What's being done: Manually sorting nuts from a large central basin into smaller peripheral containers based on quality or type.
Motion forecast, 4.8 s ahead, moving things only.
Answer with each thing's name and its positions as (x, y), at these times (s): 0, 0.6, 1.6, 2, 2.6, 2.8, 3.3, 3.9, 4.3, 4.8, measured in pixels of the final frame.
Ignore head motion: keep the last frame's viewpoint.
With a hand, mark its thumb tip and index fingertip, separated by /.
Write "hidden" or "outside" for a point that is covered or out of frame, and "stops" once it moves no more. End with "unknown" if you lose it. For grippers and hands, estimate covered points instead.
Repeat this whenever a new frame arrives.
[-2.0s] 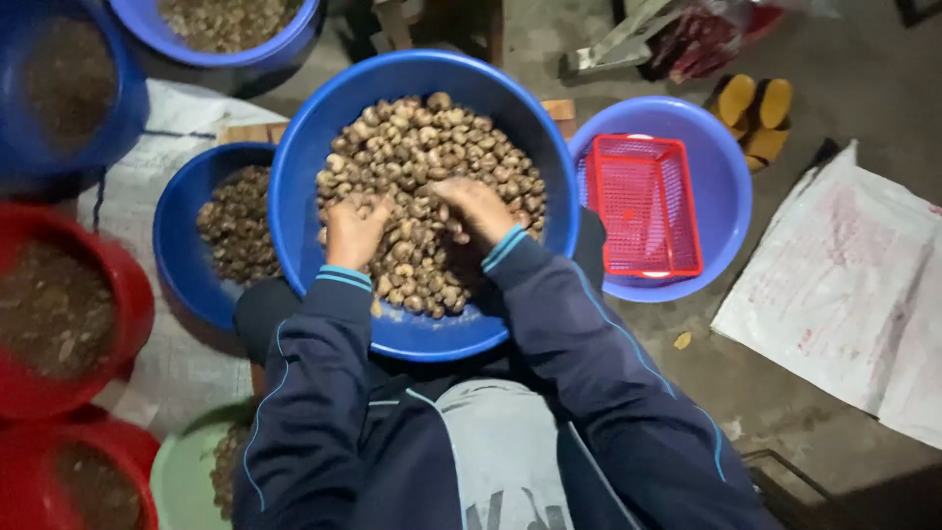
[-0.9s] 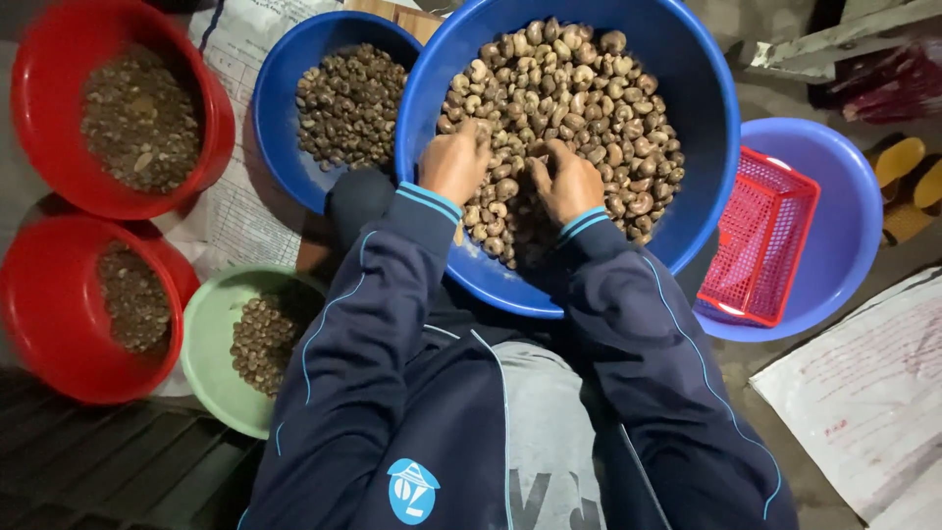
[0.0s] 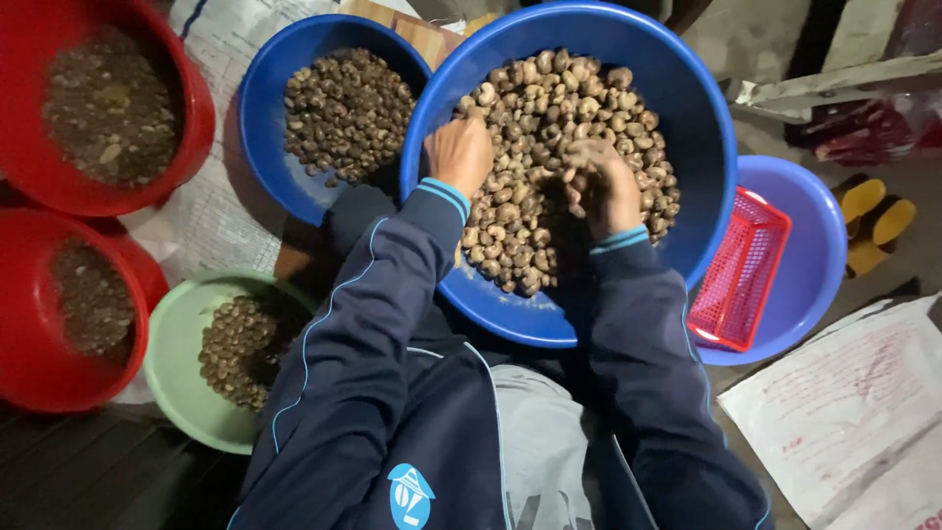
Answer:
handful of cashew nuts: (577, 180) hidden hidden (579, 160) (533, 192) (538, 202) (731, 267) (718, 291) (741, 232) (741, 232)
left hand: (479, 129)/(470, 115) (479, 138)/(476, 118) (505, 111)/(520, 104) (525, 110)/(523, 84) (567, 130)/(567, 139) (566, 214)/(585, 200) (500, 215)/(512, 201) (497, 213)/(504, 203) (500, 217)/(499, 203) (506, 222)/(506, 201)
right hand: (586, 154)/(577, 145) (547, 144)/(565, 121) (566, 108)/(579, 83) (593, 117)/(577, 119) (574, 161)/(542, 164) (566, 172)/(536, 187) (805, 240)/(733, 230) (752, 292)/(749, 293) (658, 200)/(669, 179) (542, 239)/(544, 226)

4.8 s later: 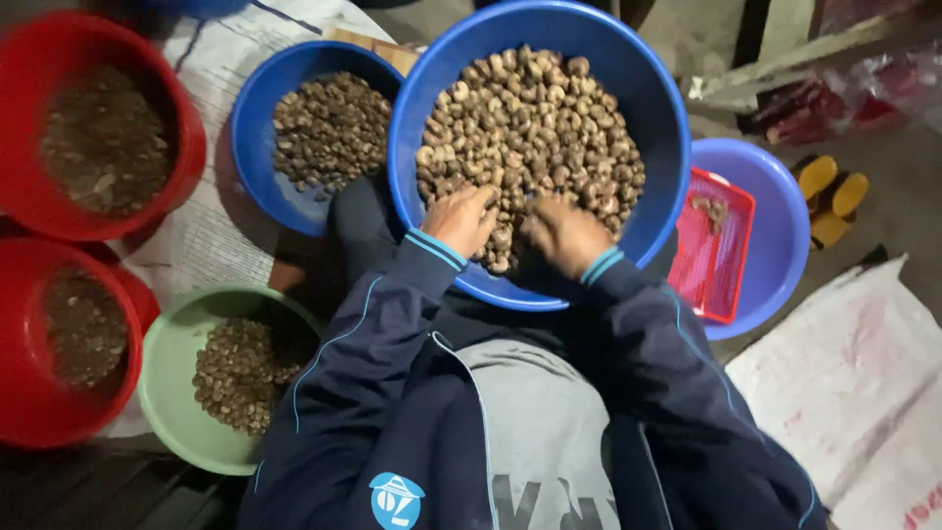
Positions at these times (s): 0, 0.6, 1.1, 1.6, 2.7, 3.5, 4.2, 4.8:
handful of cashew nuts: hidden hidden hidden (573, 157) (557, 191) hidden hidden (587, 183)
left hand: (493, 210)/(492, 192) (495, 204)/(494, 190) (485, 170)/(480, 170) (470, 117)/(473, 96) (469, 181)/(458, 161) (471, 170)/(476, 165) (470, 158)/(462, 149) (441, 120)/(462, 119)
right hand: (530, 227)/(530, 215) (581, 139)/(595, 135) (545, 128)/(549, 112) (590, 131)/(578, 148) (563, 135)/(549, 154) (580, 187)/(586, 180) (521, 178)/(535, 165) (587, 151)/(579, 139)

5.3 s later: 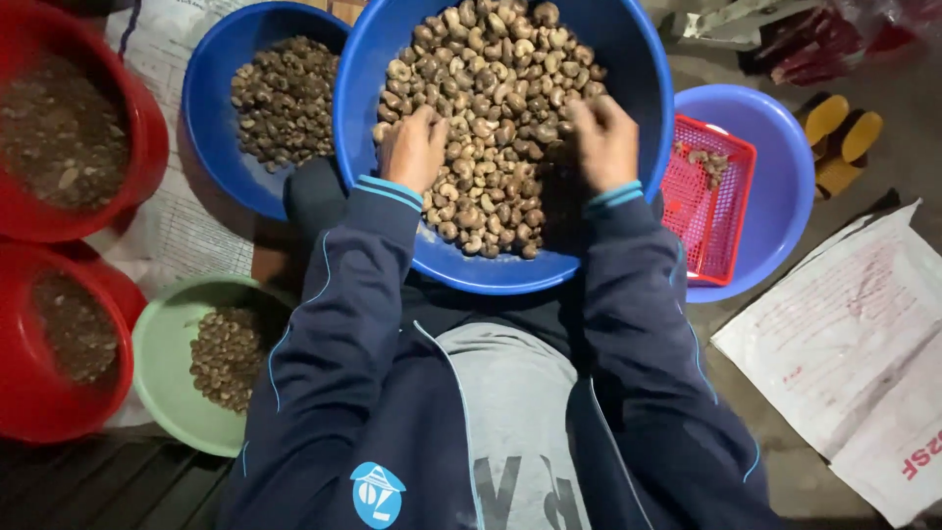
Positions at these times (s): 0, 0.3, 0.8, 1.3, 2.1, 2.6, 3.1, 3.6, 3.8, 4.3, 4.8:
handful of cashew nuts: (580, 148) (593, 146) (615, 143) (592, 140) (562, 138) (539, 151) (516, 164) (493, 177) (505, 179) (661, 195) (672, 245)
left hand: (441, 123)/(434, 128) (454, 142)/(447, 134) (514, 159)/(504, 159) (508, 164)/(507, 156) (455, 97)/(458, 100) (466, 127)/(466, 96) (424, 118)/(430, 125) (501, 156)/(497, 156) (521, 174)/(528, 146) (487, 168)/(479, 134) (449, 194)/(445, 170)
right hand: (574, 107)/(578, 114) (549, 121)/(557, 113) (638, 112)/(618, 104) (541, 126)/(547, 117) (570, 97)/(557, 101) (545, 119)/(556, 108) (520, 133)/(525, 122) (507, 128)/(477, 135) (512, 124)/(505, 133) (703, 160)/(664, 151) (709, 230)/(685, 230)

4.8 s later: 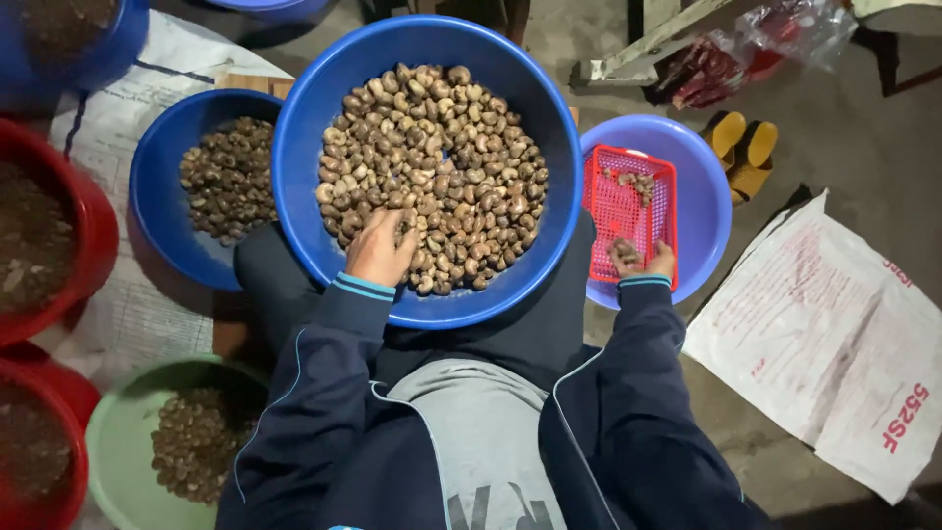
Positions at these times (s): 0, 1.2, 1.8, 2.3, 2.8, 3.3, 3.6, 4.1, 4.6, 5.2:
handful of cashew nuts: hidden hidden hidden (510, 196) hidden hidden hidden hidden hidden (462, 200)
left hand: (412, 235)/(405, 213) (390, 186)/(393, 205) (415, 206)/(411, 190) (424, 203)/(423, 191) (388, 163)/(403, 169) (405, 226)/(412, 206) (417, 216)/(409, 191) (380, 174)/(392, 185) (405, 190)/(403, 183) (405, 205)/(411, 188)
right hand: (657, 236)/(637, 239) (463, 204)/(461, 193) (473, 199)/(483, 187) (486, 183)/(493, 172) (464, 197)/(486, 190) (463, 203)/(475, 190) (467, 175)/(469, 175) (437, 199)/(442, 193) (437, 204)/(448, 197) (466, 162)/(455, 172)

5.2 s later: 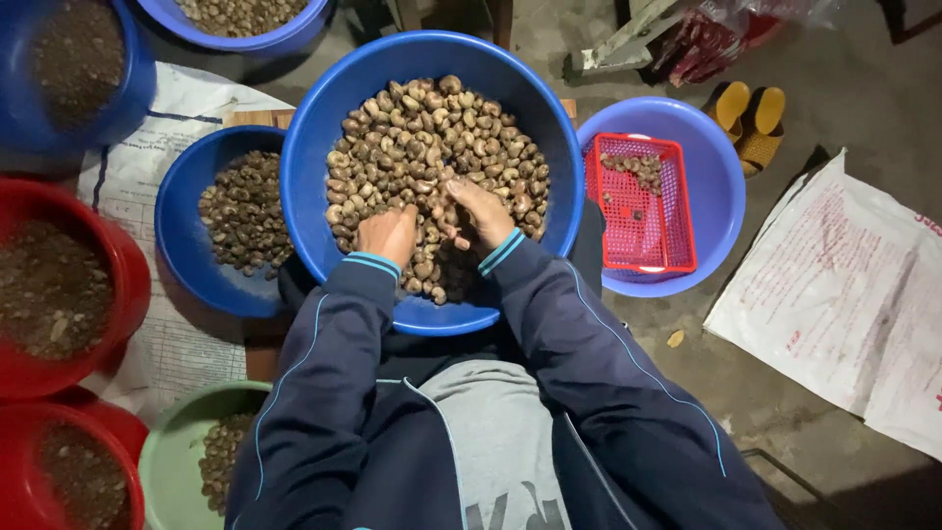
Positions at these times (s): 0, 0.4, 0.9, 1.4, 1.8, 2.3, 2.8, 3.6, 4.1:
left hand: (403, 227)/(409, 209) (398, 235)/(399, 225) (401, 245)/(401, 228) (406, 239)/(409, 223) (405, 235)/(411, 221) (423, 234)/(419, 219) (404, 211)/(406, 212) (406, 206)/(410, 184) (407, 201)/(405, 196)
right hand: (454, 181)/(445, 192) (431, 209)/(432, 198) (420, 218)/(420, 218) (411, 205)/(423, 200) (462, 177)/(439, 195) (454, 174)/(452, 198) (467, 177)/(470, 192) (450, 218)/(456, 203) (444, 185)/(451, 174)

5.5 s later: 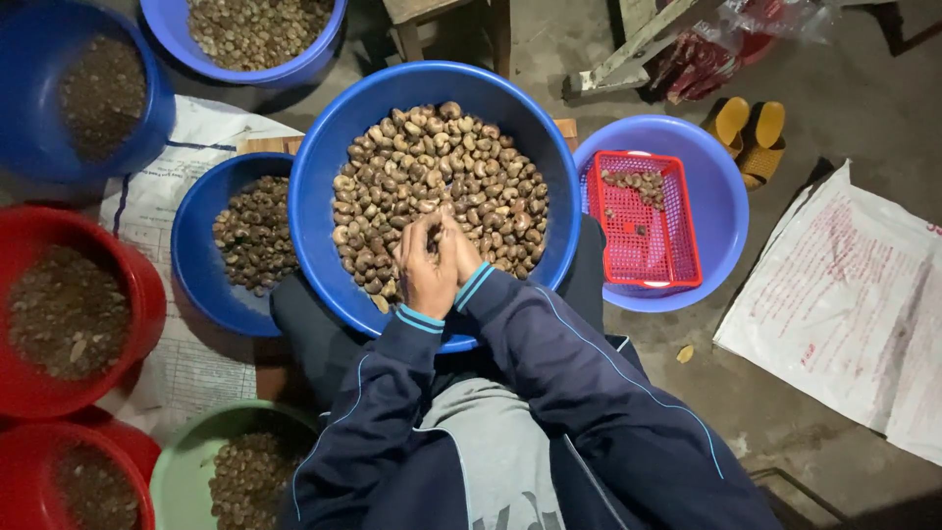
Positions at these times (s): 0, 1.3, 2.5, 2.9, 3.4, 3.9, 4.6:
handful of cashew nuts: (437, 238) (624, 202) hidden hidden hidden hidden hidden
left hand: (445, 229)/(442, 213) (413, 271)/(407, 251) (465, 270)/(469, 252) (454, 277)/(457, 264) (437, 255)/(447, 244) (449, 261)/(450, 246) (446, 281)/(433, 263)
right hand: (440, 203)/(429, 214) (657, 204)/(659, 193) (523, 170)/(496, 191) (495, 222)/(506, 215) (489, 206)/(489, 207) (490, 204)/(498, 220) (477, 226)/(478, 229)

